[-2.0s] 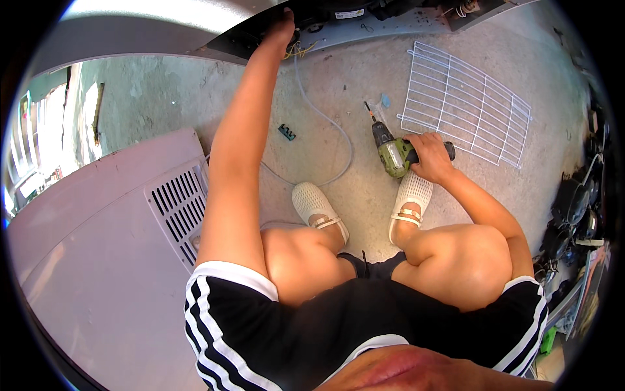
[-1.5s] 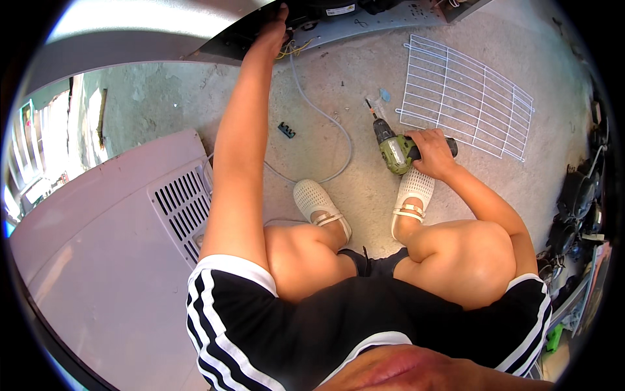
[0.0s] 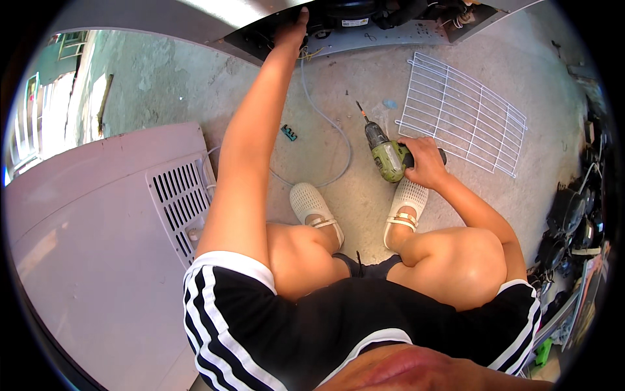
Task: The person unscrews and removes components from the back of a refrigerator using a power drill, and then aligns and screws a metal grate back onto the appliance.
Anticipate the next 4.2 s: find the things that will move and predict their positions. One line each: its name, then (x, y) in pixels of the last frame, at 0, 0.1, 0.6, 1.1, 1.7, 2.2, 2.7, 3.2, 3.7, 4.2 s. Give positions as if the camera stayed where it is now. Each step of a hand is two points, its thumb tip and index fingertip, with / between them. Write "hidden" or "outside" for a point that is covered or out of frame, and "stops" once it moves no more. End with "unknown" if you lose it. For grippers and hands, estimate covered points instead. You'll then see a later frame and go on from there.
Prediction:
green cordless drill: (388, 158) (388, 158) (386, 154) (394, 159) (401, 158) (404, 151) (414, 139) (416, 138) (418, 137) (419, 133)
small dark screw: (347, 93) (347, 93) (347, 93) (347, 93) hidden hidden (368, 78) (367, 78) (368, 76) (365, 67)
left hand: (307, 13)/(296, 15) (310, 15)/(299, 17) (304, 12)/(297, 19) (282, 5)/(289, 14) (350, 90)/(344, 86) (350, 97)/(342, 93) (363, 74)/(368, 74) (362, 72)/(369, 75) (361, 70)/(370, 73) (330, 38)/(326, 43)
right hand: (409, 165)/(401, 141) (410, 166)/(402, 142) (408, 163)/(401, 138) (413, 168)/(407, 145) (411, 169)/(411, 149) (412, 161)/(412, 141) (414, 154)/(417, 130) (414, 152)/(418, 129) (414, 148)/(417, 135) (413, 145)/(416, 134)

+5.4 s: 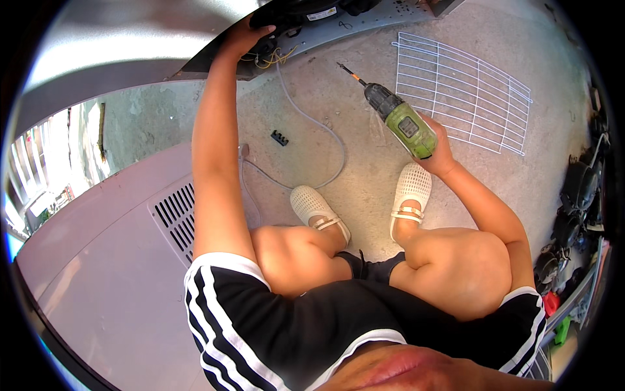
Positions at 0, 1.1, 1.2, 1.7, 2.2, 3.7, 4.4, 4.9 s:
green cordless drill: (407, 127) (381, 93) (370, 85) (345, 103) (320, 95) stops
small dark screw: (340, 65) (301, 41) (292, 45) (291, 51) hidden hidden hidden hidden
left hand: (273, 30)/(262, 8) (280, 25)/(263, 8) (287, 28)/(267, 5) (286, 24)/(259, 3) (282, 27)/(263, 4) (279, 25)/(262, 1) stops
right hand: (405, 143)/(406, 117) (382, 111)/(377, 86) (376, 102)/(369, 79) (347, 120)/(347, 98) (326, 103)/(326, 82) (324, 97)/(321, 78) (317, 101)/(323, 78) (315, 106)/(326, 79)

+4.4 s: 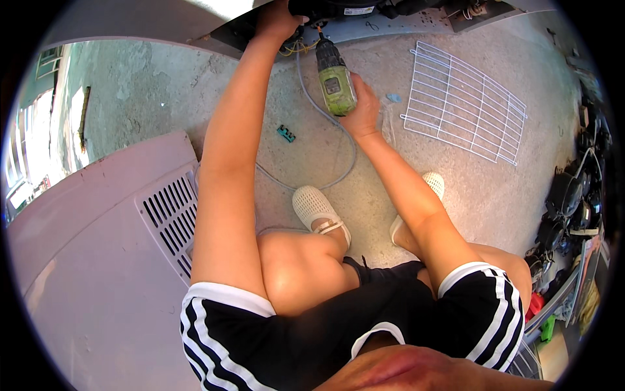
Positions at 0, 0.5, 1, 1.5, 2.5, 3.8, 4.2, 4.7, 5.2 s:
green cordless drill: (336, 86) (334, 87) (334, 87) (335, 88) (332, 81) (440, 191) (439, 182) (434, 185) (426, 183)
left hand: (302, 16)/outside (299, 18)/outside (302, 18)/outside (302, 19)/(282, 1) (301, 20)/(281, 8) outside (303, 1)/outside (302, 36)/(295, 36) (297, 18)/(290, 12)
right hand: (336, 98)/(347, 74) (331, 102)/(347, 76) (329, 104)/(347, 76) (329, 105)/(345, 76) (334, 92)/(342, 71) (445, 193)/(448, 174) (442, 185)/(445, 163) (434, 190)/(437, 169) (431, 190)/(433, 171)

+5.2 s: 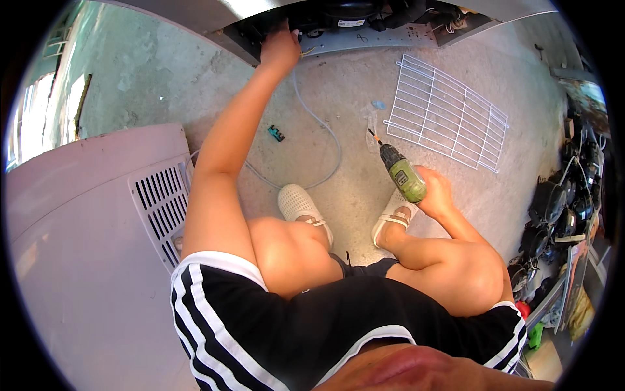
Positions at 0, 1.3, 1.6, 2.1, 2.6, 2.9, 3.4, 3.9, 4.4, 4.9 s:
green cordless drill: (405, 178) (467, 192) (466, 205) stops
white wire grate: (451, 111) (451, 111) (451, 111) (451, 111) (451, 120) (464, 114) (443, 80) (440, 84) (387, 73) (374, 67)
left hand: (296, 27)/(290, 21) (305, 42)/(301, 29) (321, 92)/(326, 84) (346, 113)/(351, 111) (347, 116)/(351, 115) (353, 115)/(355, 111) (369, 100)/(371, 88) (370, 116)/(363, 97) (369, 117)/(366, 104) (365, 109)/(366, 105)
right hand: (411, 189)/(413, 172) (456, 202)/(470, 197) (454, 212)/(469, 216) (455, 168)/(458, 160) (461, 160)/(461, 157) (479, 155)/(483, 151) (514, 108)/(511, 110) (507, 114)/(505, 123) (460, 51)/(470, 62) (423, 27)/(428, 28)

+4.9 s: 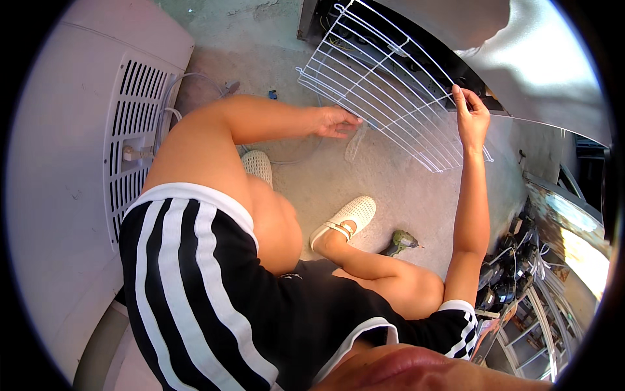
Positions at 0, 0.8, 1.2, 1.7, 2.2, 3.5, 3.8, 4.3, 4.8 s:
white wire grate: (393, 93) (402, 59) (389, 57) (388, 52) (392, 50) (387, 49) (394, 59) (401, 106) (413, 143)
left hand: (363, 122)/(362, 119) (361, 51)/(356, 61) (349, 43)/(348, 57) (345, 43)/(346, 58) (345, 42)/(349, 60) (354, 50)/(349, 57) (355, 59)/(356, 65) (364, 92)/(365, 110) (389, 131)/(382, 132)
right hand: (454, 87)/(455, 90) (443, 65)/(450, 45) (404, 72)/(415, 47) (393, 74)/(403, 52) (396, 71)/(404, 53) (404, 79)/(411, 57) (403, 82)/(411, 61) (402, 126)/(385, 125) (415, 148)/(402, 138)

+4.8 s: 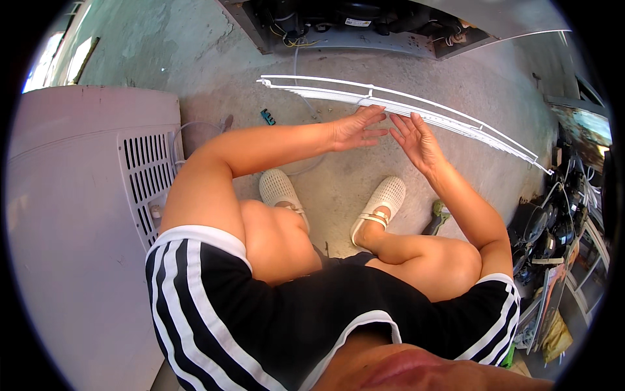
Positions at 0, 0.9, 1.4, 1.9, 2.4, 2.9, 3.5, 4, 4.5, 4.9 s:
white wire grate: (410, 109) (373, 50) (356, 27) (358, 23) (368, 21) (363, 24) (357, 22) (364, 23) (360, 22) (352, 22)
left hand: (383, 106)/(383, 108) (344, 114)/(345, 114) (307, 76)/(307, 71) (282, 54)/(279, 49) (284, 50)/(283, 47) (279, 48)/(281, 47) (282, 39)/(282, 43) (269, 36)/(278, 46) (264, 34)/(274, 41) (261, 35)/(272, 41)
right hand: (416, 113)/(403, 106) (431, 63)/(450, 16) (406, 35)/outside (403, 29)/outside unknown

